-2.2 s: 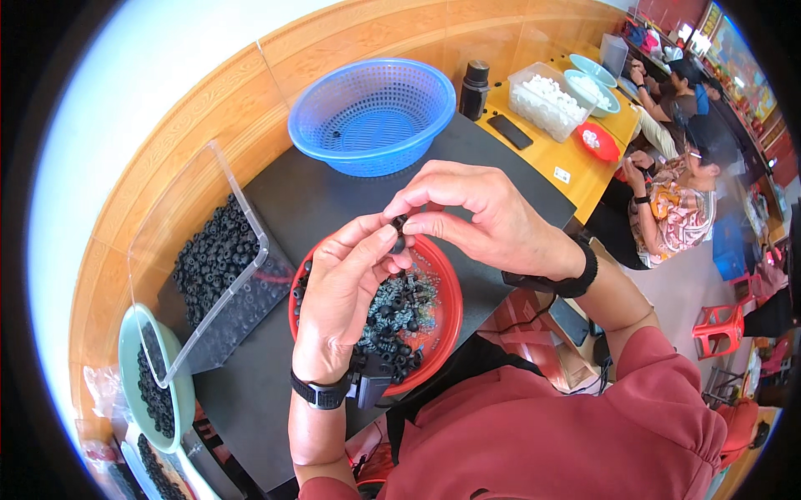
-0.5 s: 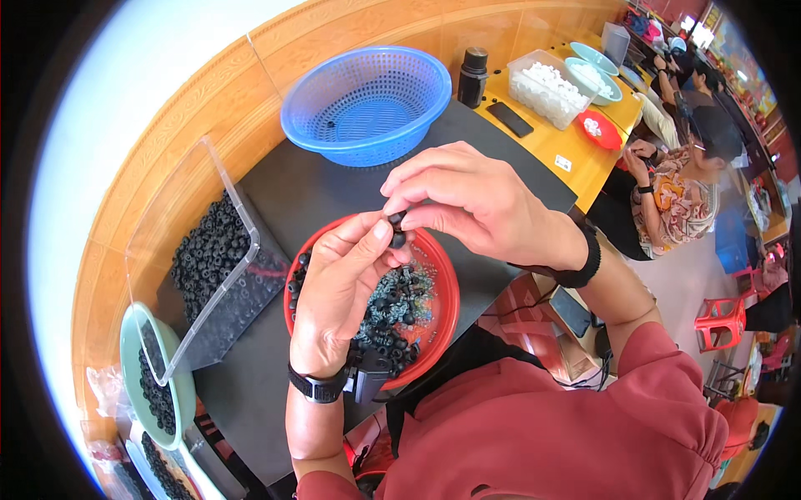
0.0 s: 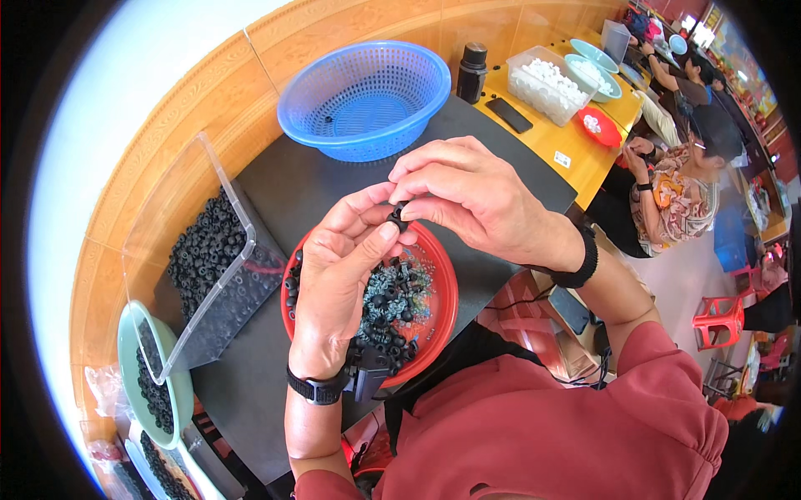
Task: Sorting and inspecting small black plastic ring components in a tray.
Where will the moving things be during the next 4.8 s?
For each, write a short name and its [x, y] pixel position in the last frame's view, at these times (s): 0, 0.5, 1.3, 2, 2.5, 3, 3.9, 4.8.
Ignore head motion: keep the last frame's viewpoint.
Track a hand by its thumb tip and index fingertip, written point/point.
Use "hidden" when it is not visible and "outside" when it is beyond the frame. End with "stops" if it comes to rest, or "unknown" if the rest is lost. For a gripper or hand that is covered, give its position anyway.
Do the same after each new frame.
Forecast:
black plastic ring housing: [397, 222] [404, 224] [409, 220] [405, 220] [411, 219] [416, 226] [388, 225] [421, 223]
left hand: [392, 227]/[391, 187] [402, 230]/[385, 185] [398, 221]/[410, 206] [394, 222]/[415, 214] [395, 221]/[415, 211] [402, 225]/[423, 215] [394, 226]/[388, 211] [408, 226]/[425, 216]
right hand: [414, 213]/[406, 196] [418, 218]/[414, 207] [414, 236]/[413, 197] [408, 240]/[404, 199] [404, 234]/[400, 196] [418, 233]/[409, 203] [413, 217]/[408, 198] [422, 241]/[414, 195]

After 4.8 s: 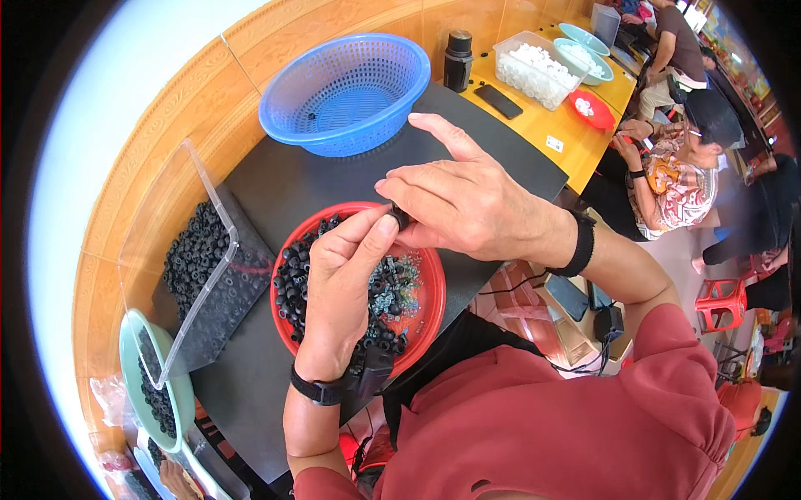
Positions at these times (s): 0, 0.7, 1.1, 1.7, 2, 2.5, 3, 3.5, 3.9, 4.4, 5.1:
black plastic ring housing: hidden hidden hidden hidden hidden [379, 217] [351, 208] [354, 206] [356, 209] [366, 219] [342, 214]
small metal spring: hidden hidden hidden hidden hidden hidden hidden hidden [388, 217] [375, 214] [346, 212]
left hand: [385, 221]/[404, 210] [384, 217]/[400, 206] [185, 211]/[227, 171] [218, 207]/[242, 171] [231, 204]/[257, 172] [385, 237]/[383, 203] [361, 220]/[353, 189] [335, 213]/[353, 182] [340, 212]/[357, 187] [361, 221]/[359, 201] [318, 216]/[341, 188]
right hand: [403, 236]/[389, 190] [394, 228]/[384, 191] [406, 213]/[409, 204] [405, 310]/[406, 304] [405, 301]/[411, 295] [385, 212]/[383, 224] [414, 303]/[417, 294] [415, 303]/[418, 294] [405, 228]/[407, 224] [391, 222]/[393, 213] [370, 200]/[362, 196]

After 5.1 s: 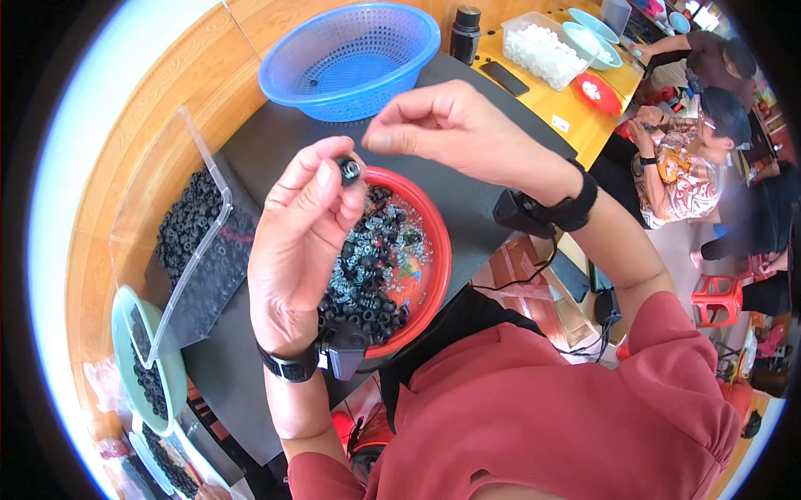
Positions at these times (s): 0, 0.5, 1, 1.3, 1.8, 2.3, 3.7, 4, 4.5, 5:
black plastic ring housing: [347, 170] [321, 154] [283, 167] [297, 168] hidden hidden [250, 188] [245, 170] [240, 160] [227, 165]
small metal spring: [350, 167] hidden hidden hidden hidden hidden hidden [247, 165] hidden hidden
small black plastic insert: hidden hidden hidden hidden hidden hidden hidden [229, 139] [232, 142] [219, 155]
left hand: [319, 171]/[345, 142] [289, 160]/[311, 130] [260, 160]/[282, 150] [277, 151]/[299, 155] [296, 159]/[323, 159] [273, 158]/[307, 136] [223, 198]/[233, 161] [231, 176]/[232, 144] [232, 174]/[231, 148] [213, 182]/[222, 153]
right hand: [376, 158]/[368, 154] [376, 199]/[384, 202] [366, 209]/[365, 201] [368, 189]/[370, 183] [326, 150]/[322, 145] [291, 163]/[287, 148] [247, 145]/[233, 149] [246, 134]/[230, 133] [244, 140]/[227, 138] [244, 182]/[202, 143]

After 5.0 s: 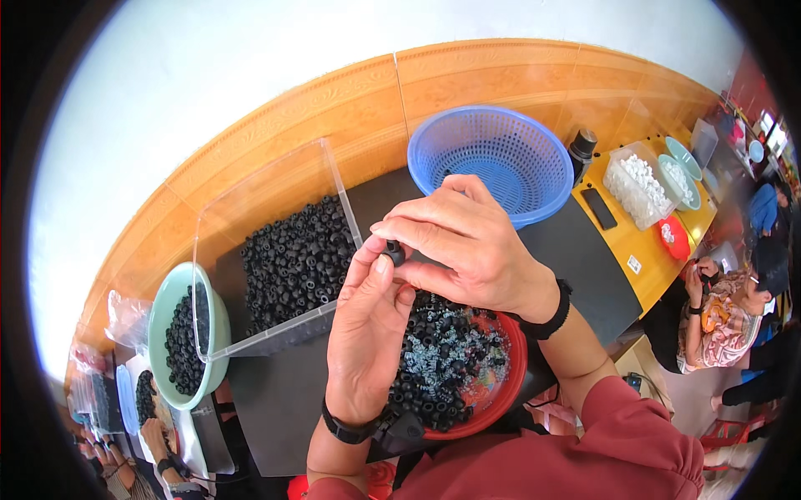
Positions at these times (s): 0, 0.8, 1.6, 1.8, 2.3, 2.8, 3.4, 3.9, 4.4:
black plastic ring housing: [394, 254] [403, 256] [402, 258] [401, 260] [386, 272] [396, 270] [409, 269] [416, 266] [408, 267]
left hand: [376, 262]/[385, 233] [381, 257]/[410, 247] [387, 256]/[413, 247] [384, 253]/[406, 239] [397, 271]/[381, 268] [394, 270]/[390, 253] [387, 257]/[423, 258] [398, 258]/[424, 253] [388, 256]/[416, 245]
right hand: [403, 274]/[386, 230] [398, 268]/[392, 229] [399, 277]/[390, 237] [396, 279]/[390, 239] [401, 269]/[391, 239] [390, 277]/[385, 236] [403, 283]/[395, 248] [410, 282]/[399, 247] [405, 285]/[395, 239]

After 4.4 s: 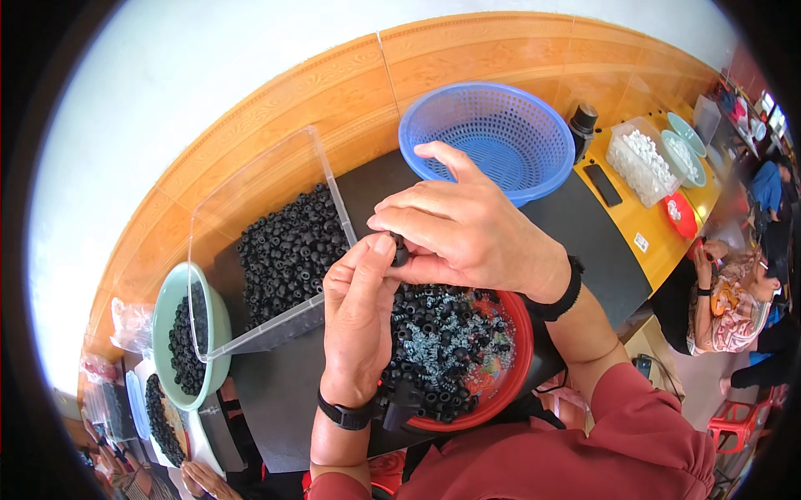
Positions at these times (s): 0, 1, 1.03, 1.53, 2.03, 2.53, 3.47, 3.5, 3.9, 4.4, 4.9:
black plastic ring housing: [397, 254] [409, 246] [410, 245] [417, 252] [420, 260] [417, 251] [407, 242] [407, 243] [413, 230] [409, 237] [405, 245]
left hand: [375, 243]/[405, 229] [385, 240]/[420, 231] [383, 240]/[420, 231] [390, 247]/[426, 240] [390, 248]/[427, 242] [394, 244]/[423, 224] [390, 242]/[412, 232] [391, 242]/[412, 232] [412, 246]/[404, 231] [400, 250]/[398, 238] [395, 245]/[414, 228]
right hand: [395, 273]/[381, 224] [408, 262]/[409, 229] [409, 264]/[406, 228] [417, 276]/[404, 236] [423, 281]/[403, 241] [420, 273]/[394, 233] [404, 261]/[400, 228] [405, 262]/[398, 228] [413, 248]/[408, 213] [406, 251]/[395, 216] [401, 266]/[393, 226]

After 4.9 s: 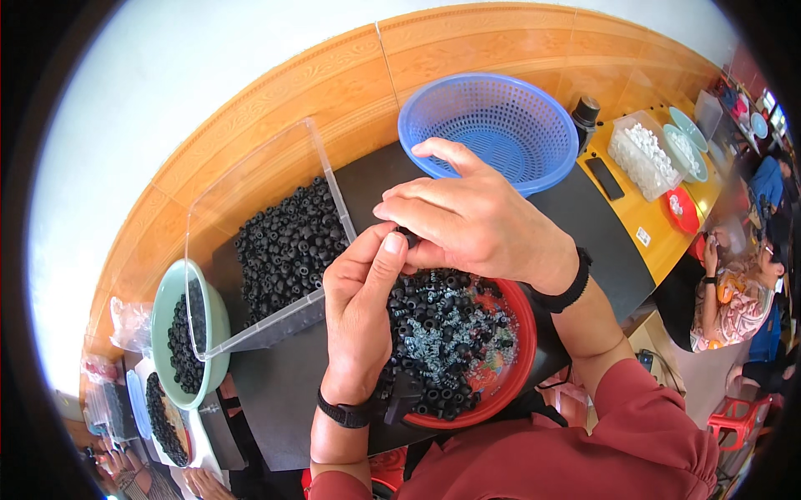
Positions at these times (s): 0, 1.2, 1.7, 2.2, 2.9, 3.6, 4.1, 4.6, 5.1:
black plastic ring housing: hidden hidden [458, 281] [523, 283] [436, 250] [475, 263] [502, 277] [493, 273] [476, 254]
small metal spring: hidden hidden hidden hidden hidden [488, 306] [526, 272] [500, 274] [482, 247]
left hand: [397, 236]/[416, 219] [292, 219]/[344, 184] [346, 235]/[381, 205] [513, 305]/[522, 276] [421, 244]/[457, 242] [454, 257]/[490, 253] [488, 276]/[512, 264] [483, 265]/[508, 268] [458, 249]/[486, 228]
right hand: [402, 258]/[394, 217] [434, 200]/[433, 181] [470, 287]/[469, 278] [527, 293]/[511, 286] [482, 322]/[474, 307] [500, 312]/[492, 305] [537, 285]/[529, 270] [517, 297]/[515, 274] [528, 308]/[528, 301]

